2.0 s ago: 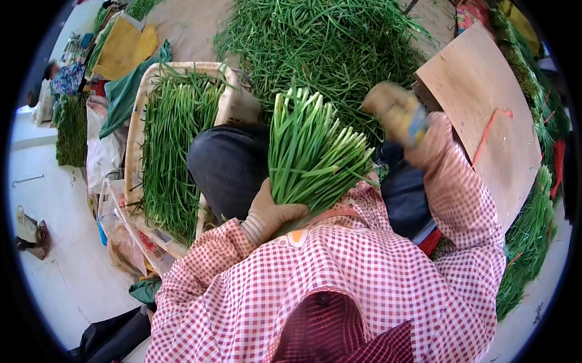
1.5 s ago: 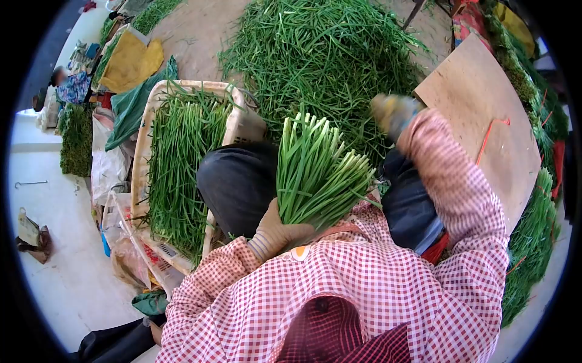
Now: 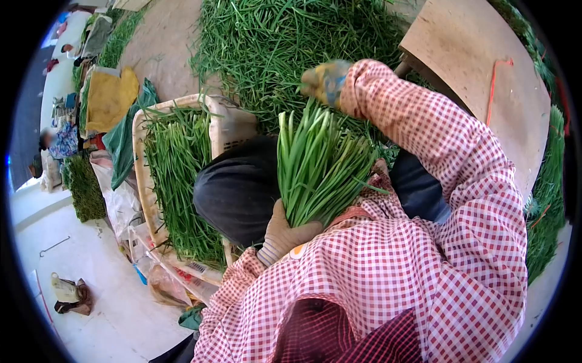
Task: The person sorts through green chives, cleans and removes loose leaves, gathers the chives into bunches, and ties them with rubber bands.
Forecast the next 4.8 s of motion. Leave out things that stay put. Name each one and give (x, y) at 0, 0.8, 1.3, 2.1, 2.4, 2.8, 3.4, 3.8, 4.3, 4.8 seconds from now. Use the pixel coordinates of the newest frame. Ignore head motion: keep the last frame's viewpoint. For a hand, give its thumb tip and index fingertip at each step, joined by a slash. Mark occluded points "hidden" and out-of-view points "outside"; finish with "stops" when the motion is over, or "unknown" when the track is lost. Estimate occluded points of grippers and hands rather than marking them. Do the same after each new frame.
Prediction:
bunch of green chives: (316, 177) (297, 178) (286, 184) (285, 179) (285, 179) (286, 180) (283, 183) (314, 184) (338, 200) (317, 187)
left hand: (320, 225)/(299, 197) (296, 226)/(294, 193) (282, 240)/(286, 202) (280, 230)/(283, 199) (281, 228)/(285, 198) (279, 227)/(281, 199) (281, 234)/(275, 204) (303, 246)/(294, 199) (363, 226)/(322, 111) (341, 196)/(296, 113)
right hand: (306, 89)/(311, 86) (294, 109)/(290, 111) (348, 127)/(335, 115) (335, 71)/(331, 73) (323, 136)/(324, 134) (340, 115)/(336, 105) (361, 109)/(357, 95) (323, 82)/(264, 105) (334, 74)/(306, 93) (340, 87)/(304, 101)

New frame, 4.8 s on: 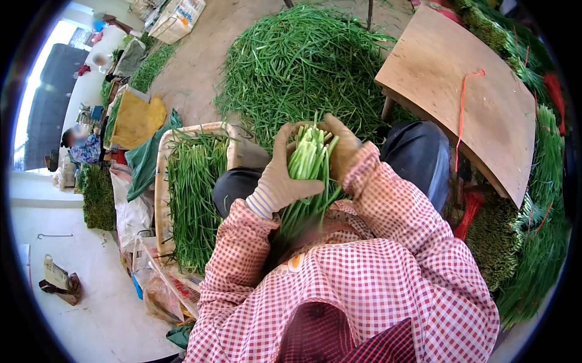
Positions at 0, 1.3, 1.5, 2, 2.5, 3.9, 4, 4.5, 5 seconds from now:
bunch of green chives: (306, 186) (312, 97) (287, 115) (244, 146) (335, 83) (320, 113) (308, 113) (276, 111) (251, 109)
left hand: (322, 186)/(291, 127) (294, 219)/(295, 202) (319, 226)/(343, 220) (201, 201)/(233, 159) (354, 150)/(353, 101) (300, 76)/(315, 63) (284, 82)/(299, 67) (239, 86)/(259, 78) (230, 93)/(237, 84)
right hand: (326, 112)/(299, 123) (313, 29)/(319, 3) (292, 78)/(284, 55) (260, 263)/(234, 260) (368, 115)/(347, 85) (285, 69)/(312, 60) (282, 73)/(299, 60) (341, 157)/(333, 128) (349, 176)/(352, 143)

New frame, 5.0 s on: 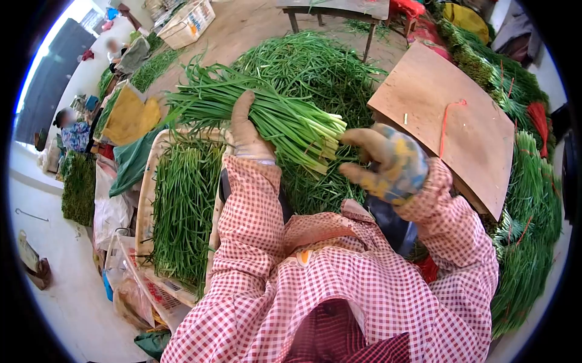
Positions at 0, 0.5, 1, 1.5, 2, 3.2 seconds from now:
bunch of green chives: (264, 111) (260, 107) (244, 100) (230, 99) (240, 113) (245, 117)
left hand: (249, 93)/(255, 87) (251, 91)/(256, 83) (230, 82)/(239, 77) (200, 81)/(215, 78) (219, 96)/(232, 93) (229, 102)/(240, 95)
right hand: (350, 168)/(353, 143) (327, 156)/(314, 131) (335, 172)/(339, 164) (313, 145)/(323, 107) (348, 176)/(344, 160) (350, 132)/(357, 127)

